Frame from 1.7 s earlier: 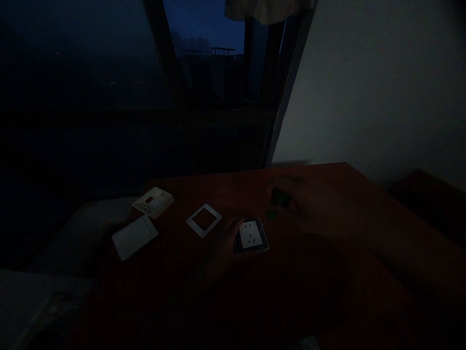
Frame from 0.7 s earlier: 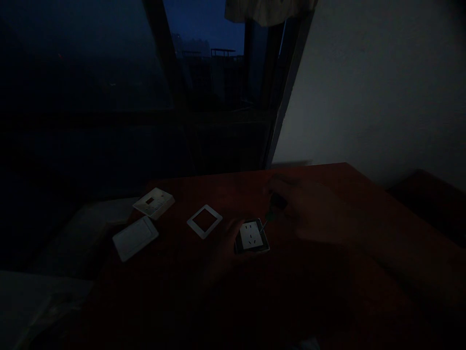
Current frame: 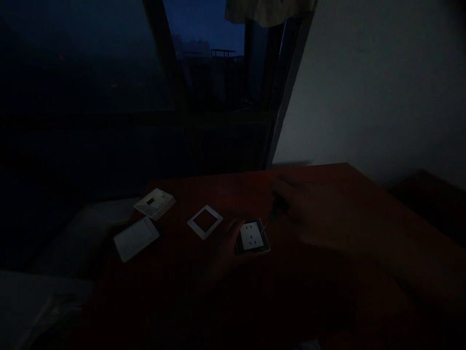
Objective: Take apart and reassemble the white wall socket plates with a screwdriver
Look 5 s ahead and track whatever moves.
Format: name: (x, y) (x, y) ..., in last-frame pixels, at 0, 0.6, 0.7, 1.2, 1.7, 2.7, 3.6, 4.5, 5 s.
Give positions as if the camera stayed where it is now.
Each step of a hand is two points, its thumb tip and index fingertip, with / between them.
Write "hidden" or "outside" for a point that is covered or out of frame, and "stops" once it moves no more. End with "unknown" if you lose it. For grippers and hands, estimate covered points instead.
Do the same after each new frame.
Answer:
right hand: (277, 207)/(275, 201) (270, 205)/(270, 198) (273, 211)/(265, 200) (270, 205)/(270, 197) (269, 200)/(275, 195) (265, 200)/(265, 191) (264, 205)/(258, 196) (264, 200)/(263, 185) (265, 199)/(264, 184)

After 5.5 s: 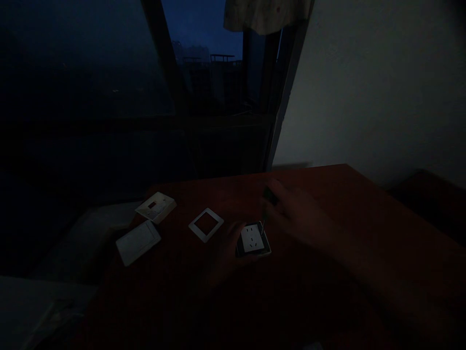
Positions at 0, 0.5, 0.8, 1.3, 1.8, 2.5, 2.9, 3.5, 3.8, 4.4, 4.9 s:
green-handled screwdriver: (267, 209) (269, 210) (269, 211) (268, 212) (269, 212) (276, 210) (278, 224) stops
left hand: (257, 258)/(249, 223) (257, 257)/(249, 223) (256, 257)/(249, 223) (258, 256)/(250, 222) (258, 257)/(250, 223) (234, 241)/(229, 219) (188, 251)/(186, 239) (192, 245)/(189, 234) (197, 244)/(194, 232) (204, 241)/(204, 233) (234, 237)/(238, 236)
right hand: (267, 204)/(259, 188) (268, 207)/(261, 187) (267, 206)/(262, 185) (268, 209)/(257, 193) (259, 204)/(267, 195) (293, 208)/(299, 210) (288, 226)/(284, 222) (287, 228)/(282, 224) stops

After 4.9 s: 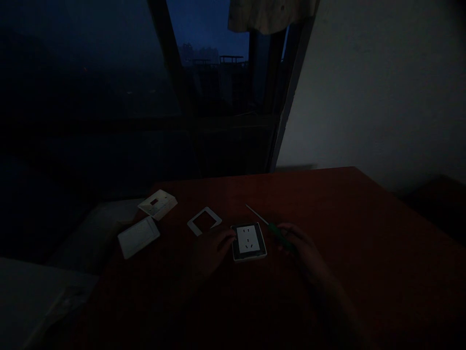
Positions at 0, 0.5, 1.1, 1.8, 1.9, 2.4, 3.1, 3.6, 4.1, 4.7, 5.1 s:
green-handled screwdriver: (274, 228) (273, 229) (273, 229) (273, 223) (274, 213) (259, 215) (258, 216) (246, 218) (240, 218) stops
left hand: (231, 238)/(236, 237) (233, 239)/(240, 239) (235, 240)/(240, 241) (245, 260)/(236, 225) (246, 261)/(237, 225) (249, 259)/(240, 223) stops
right hand: (283, 230)/(278, 228) (283, 230)/(279, 228) (283, 230)/(278, 228) (284, 231)/(281, 220) (285, 220)/(282, 212) (259, 201)/(263, 203) (258, 203)/(261, 205) (241, 212)/(243, 206) (239, 214)/(236, 206) (241, 212)/(243, 208) (237, 209)/(239, 203)

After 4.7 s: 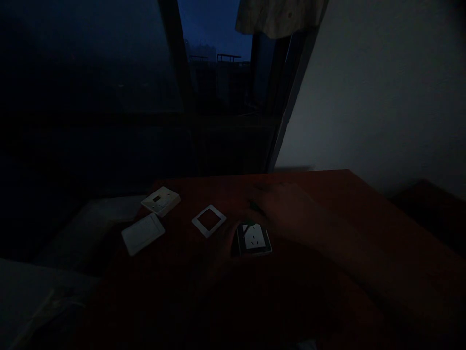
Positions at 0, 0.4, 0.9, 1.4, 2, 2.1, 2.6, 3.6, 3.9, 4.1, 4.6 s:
right hand: (250, 208)/(250, 205) (246, 205)/(246, 200) (242, 207)/(237, 203) (246, 209)/(236, 197) (246, 212)/(235, 198) (243, 210)/(241, 197) (250, 209)/(246, 201) (249, 207)/(251, 199) (250, 208)/(249, 200) (252, 211)/(250, 200) (253, 216)/(246, 206)

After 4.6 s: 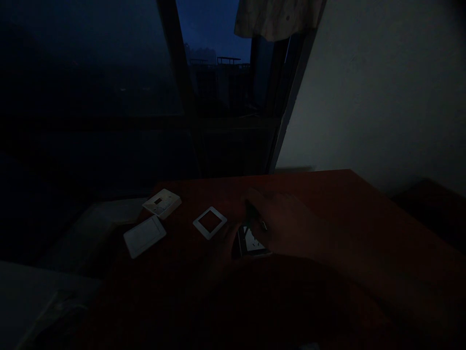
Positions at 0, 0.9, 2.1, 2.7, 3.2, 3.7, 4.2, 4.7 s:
right hand: (253, 218)/(247, 208) (249, 207)/(252, 199) (252, 208)/(255, 201) (252, 214)/(242, 203) (247, 214)/(244, 210) (247, 215)/(242, 208) (250, 215)/(245, 207) (245, 214)/(242, 208)

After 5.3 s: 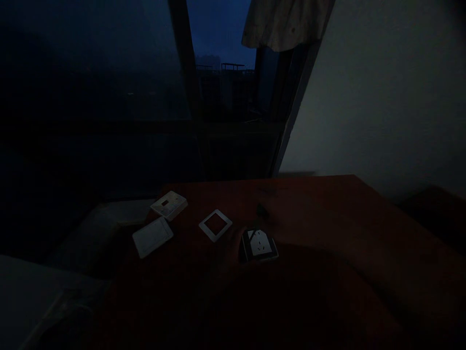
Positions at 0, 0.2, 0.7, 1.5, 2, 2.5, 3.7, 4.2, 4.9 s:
green-handled screwdriver: (258, 218) (256, 218) (256, 218) (266, 214) (281, 224) (276, 223) (274, 231) stops
white square socket cover frame: (216, 225) (216, 225) (216, 225) (216, 225) (218, 224) (246, 226) (262, 241) stops
left hand: (259, 262)/(248, 226) (260, 261)/(249, 225) (260, 262)/(250, 225) (259, 264)/(249, 225) (224, 235)/(228, 229) (243, 243)/(249, 238) (251, 262)/(246, 227) (249, 263)/(242, 227) (250, 259)/(241, 225)
right hand: (257, 214)/(256, 207) (255, 220)/(252, 213) (257, 218)/(251, 210) (265, 203)/(272, 204) (286, 221)/(280, 224) (279, 227)/(274, 229) (270, 239)/(267, 228) stops

